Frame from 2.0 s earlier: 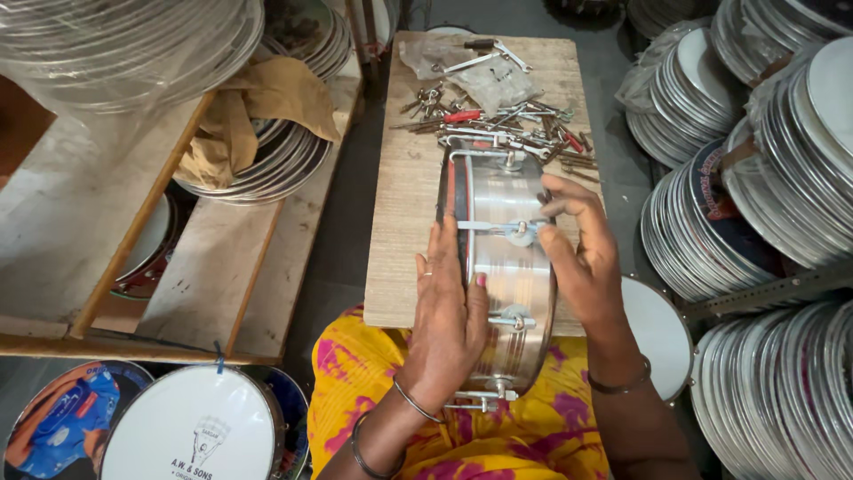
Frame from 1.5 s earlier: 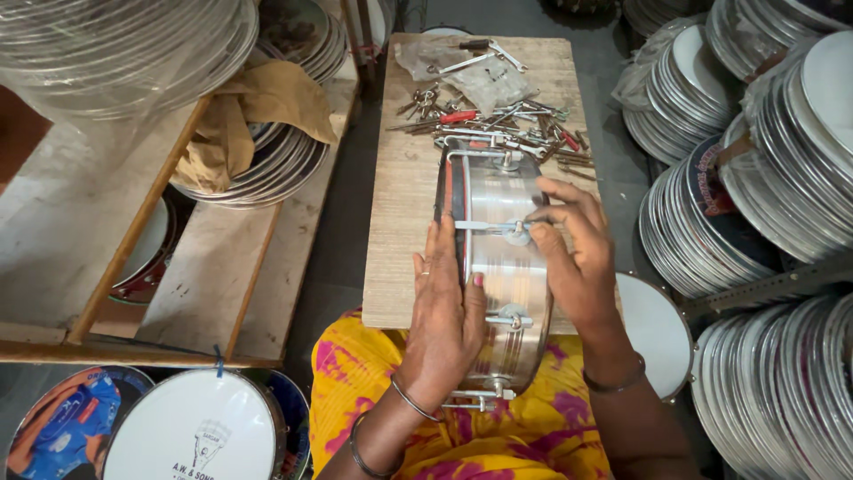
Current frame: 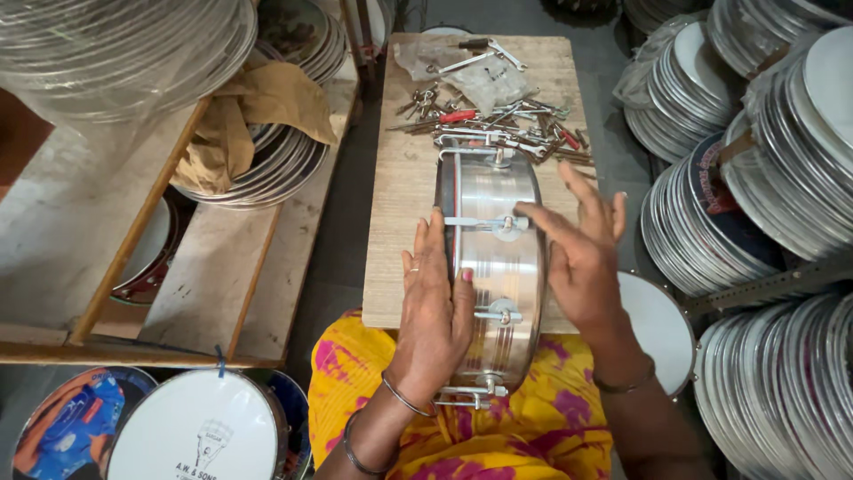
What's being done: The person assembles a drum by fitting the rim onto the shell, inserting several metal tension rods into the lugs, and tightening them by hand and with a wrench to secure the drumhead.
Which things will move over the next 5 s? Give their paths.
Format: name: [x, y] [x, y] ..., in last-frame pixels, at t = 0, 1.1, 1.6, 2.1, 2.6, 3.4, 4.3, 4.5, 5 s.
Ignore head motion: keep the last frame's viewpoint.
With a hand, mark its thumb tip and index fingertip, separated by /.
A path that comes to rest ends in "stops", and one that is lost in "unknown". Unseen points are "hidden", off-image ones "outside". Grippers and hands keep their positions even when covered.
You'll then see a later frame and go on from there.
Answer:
left hand: [464, 279]/[434, 221] [476, 284]/[445, 222] [478, 282]/[439, 219] [476, 283]/[436, 223] [478, 289]/[433, 231] [478, 290]/[436, 232] [478, 274]/[436, 212] stops
right hand: [563, 240]/[521, 209] [535, 241]/[534, 226] [526, 247]/[533, 226] [527, 233]/[529, 218] [523, 238]/[522, 227] [522, 238]/[525, 227] [519, 316]/[526, 303] [518, 314]/[524, 299] [522, 306]/[537, 302]

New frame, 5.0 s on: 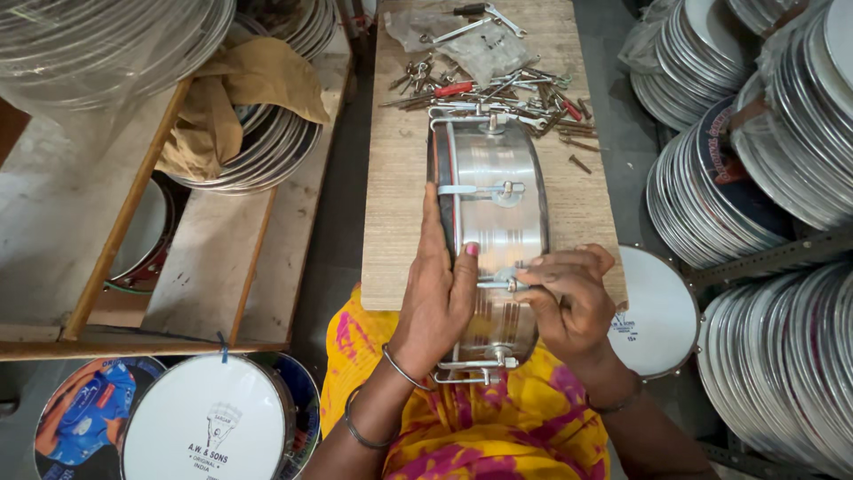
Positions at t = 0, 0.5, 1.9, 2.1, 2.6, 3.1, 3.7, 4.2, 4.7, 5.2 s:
steel snare drum: [489, 243] [485, 259] [482, 232] [471, 220] [446, 194] [447, 180] [446, 193] [443, 184] [443, 186] [447, 181]
left hand: [469, 249]/[423, 184] [464, 286]/[409, 221] [414, 341]/[402, 300] [408, 336]/[394, 291] [427, 282]/[410, 237] [408, 271]/[383, 202] [431, 198]/[386, 172] [428, 204]/[373, 169] [429, 210]/[371, 170] [431, 208]/[377, 165]
right hand: [518, 287]/[534, 283] [561, 201]/[553, 185] [550, 132]/[523, 130] [530, 111]/[501, 117] [456, 194]/[463, 159] [469, 172]/[473, 146] [470, 182]/[490, 146] [470, 183]/[496, 139] [479, 175]/[496, 135] [479, 171]/[493, 136]

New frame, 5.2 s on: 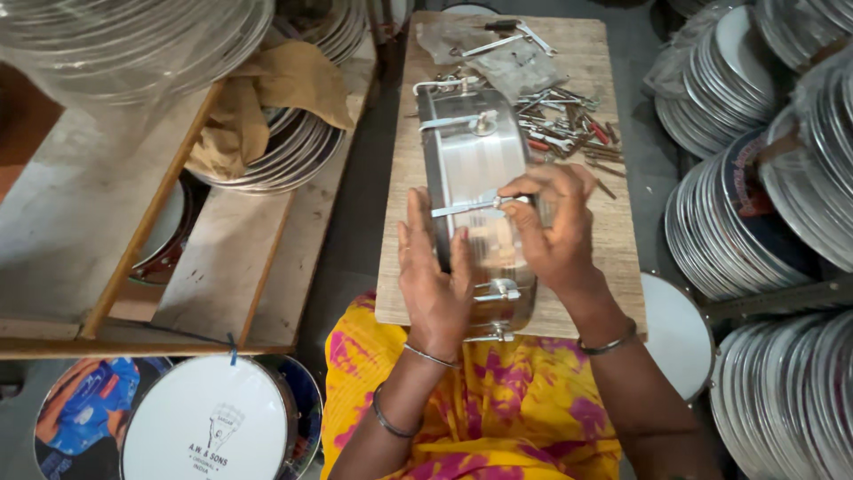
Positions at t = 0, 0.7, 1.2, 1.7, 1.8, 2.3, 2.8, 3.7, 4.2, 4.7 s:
steel snare drum: [480, 209] [492, 201] [497, 195] [497, 187] [500, 187] [494, 202] [487, 212] [475, 216] [477, 219] [477, 223]
small steel wrench: hidden [555, 167] [550, 168] [558, 248] [558, 277] [551, 298] [562, 289] [554, 238] [524, 140] [542, 235]
left hand: [461, 234]/[411, 190] [460, 197]/[417, 148] [466, 204]/[432, 154] [471, 199]/[442, 148] [472, 194]/[441, 146] [468, 188]/[434, 145] [471, 193]/[434, 147] [475, 203]/[442, 151] stops
right hand: [512, 200]/[530, 168] [559, 197]/[558, 188] [536, 201]/[533, 195] [542, 305]/[547, 277] [540, 341]/[548, 310] [553, 345]/[546, 324] [557, 291]/[557, 284] [563, 242]/[577, 231] [514, 87]/[513, 55] [544, 227]/[562, 213]

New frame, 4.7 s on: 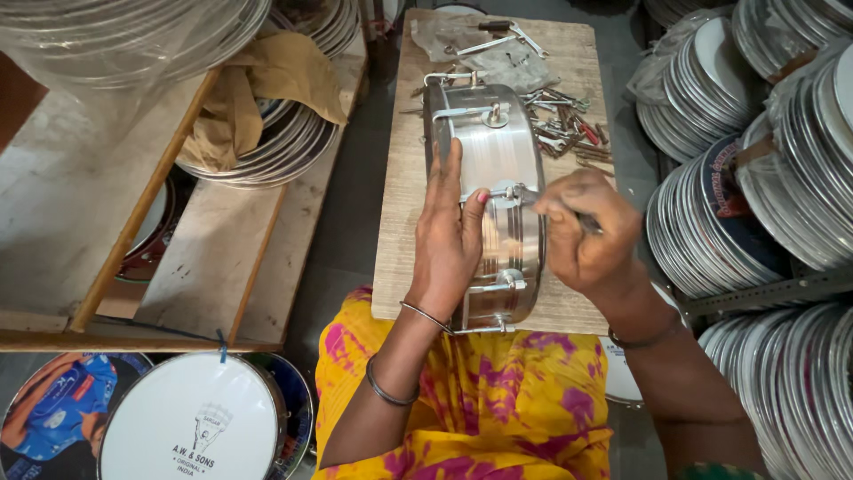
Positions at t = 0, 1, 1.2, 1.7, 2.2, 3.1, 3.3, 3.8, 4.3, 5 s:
steel snare drum: [486, 204] [484, 206] [485, 206] [497, 222] [500, 219] [504, 224] [501, 225] [502, 229] [500, 226] [505, 232]
small steel wrench: [557, 209] [580, 226] [560, 221] [566, 165] [571, 231] [564, 239] [549, 207] [577, 299] [564, 204] [567, 224]
left hand: [482, 191]/[452, 140] [481, 191]/[450, 143] [482, 193]/[452, 143] [487, 223]/[462, 168] [491, 229]/[468, 170] [486, 255]/[467, 195] [491, 263]/[474, 201] [484, 257]/[463, 198] [489, 261]/[471, 199] [492, 269]/[476, 208]
right hand: [558, 203]/[578, 188] [594, 224]/[630, 219] [562, 214]/[579, 211] [579, 109]/[594, 74] [572, 219]/[577, 207] [568, 229]/[581, 213] [547, 168]/[551, 140] [561, 297]/[559, 303] [569, 165]/[578, 136] [568, 185]/[575, 167]

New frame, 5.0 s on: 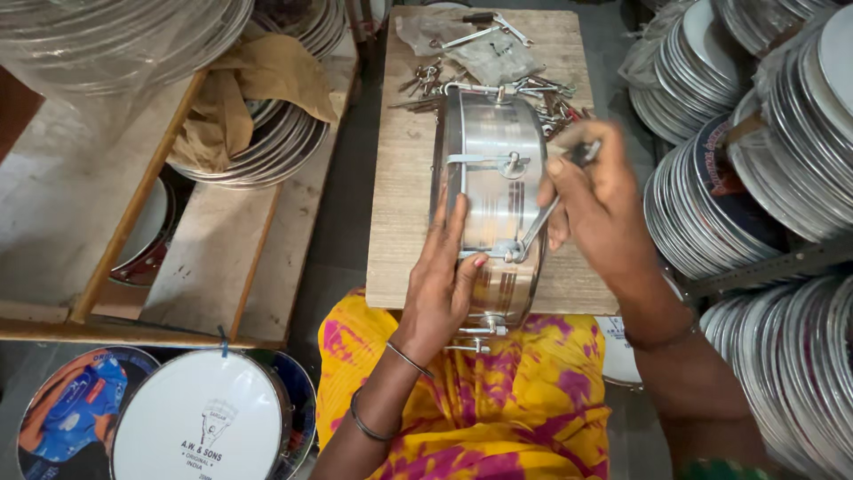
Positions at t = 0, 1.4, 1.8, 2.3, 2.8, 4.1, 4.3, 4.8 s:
small steel wrench: [552, 204] [574, 282] [571, 200] [574, 244] [603, 245] [575, 231] [574, 197] [558, 232]
left hand: [480, 252]/[460, 192] [492, 255]/[474, 192] [490, 256]/[473, 196] [490, 261]/[473, 199] [478, 247]/[456, 188] [493, 254]/[473, 191] [488, 251]/[467, 190] [495, 202]/[451, 136]
right hand: [551, 164]/[558, 146] [570, 300]/[557, 288] [584, 165]/[591, 139] [587, 221]/[600, 201] [626, 234]/[670, 218] [581, 223]/[608, 184] [581, 168]/[594, 134] [559, 205]/[566, 169]

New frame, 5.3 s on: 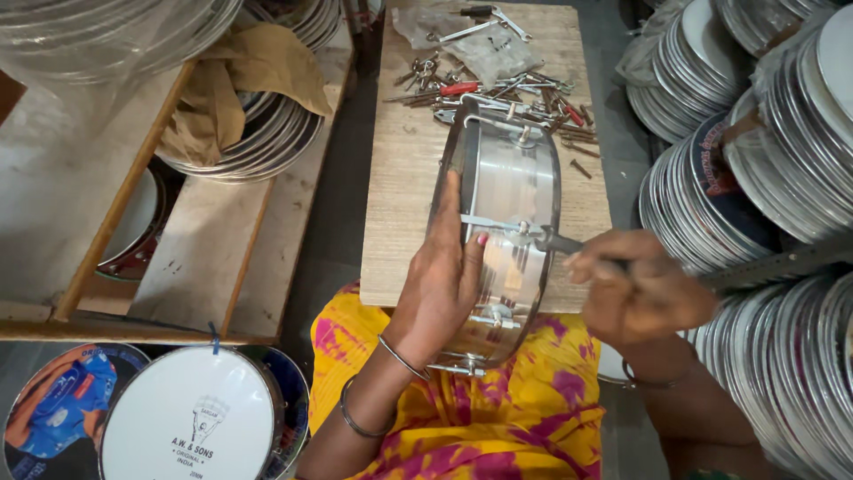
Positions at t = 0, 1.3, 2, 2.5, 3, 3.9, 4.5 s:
small steel wrench: [589, 252] [596, 193] [602, 188] [547, 188] [580, 268] [562, 207] [570, 291]
left hand: [480, 237]/[445, 172] [468, 251]/[433, 189] [468, 255]/[430, 194] [468, 253]/[431, 194] [468, 258]/[432, 196] stops
right hand: [614, 250]/[660, 226] [609, 169]/[644, 128] [620, 160]/[653, 125] [547, 153]/[555, 106] [568, 284]/[586, 269] [573, 171]/[606, 124] [602, 329]/[561, 295]

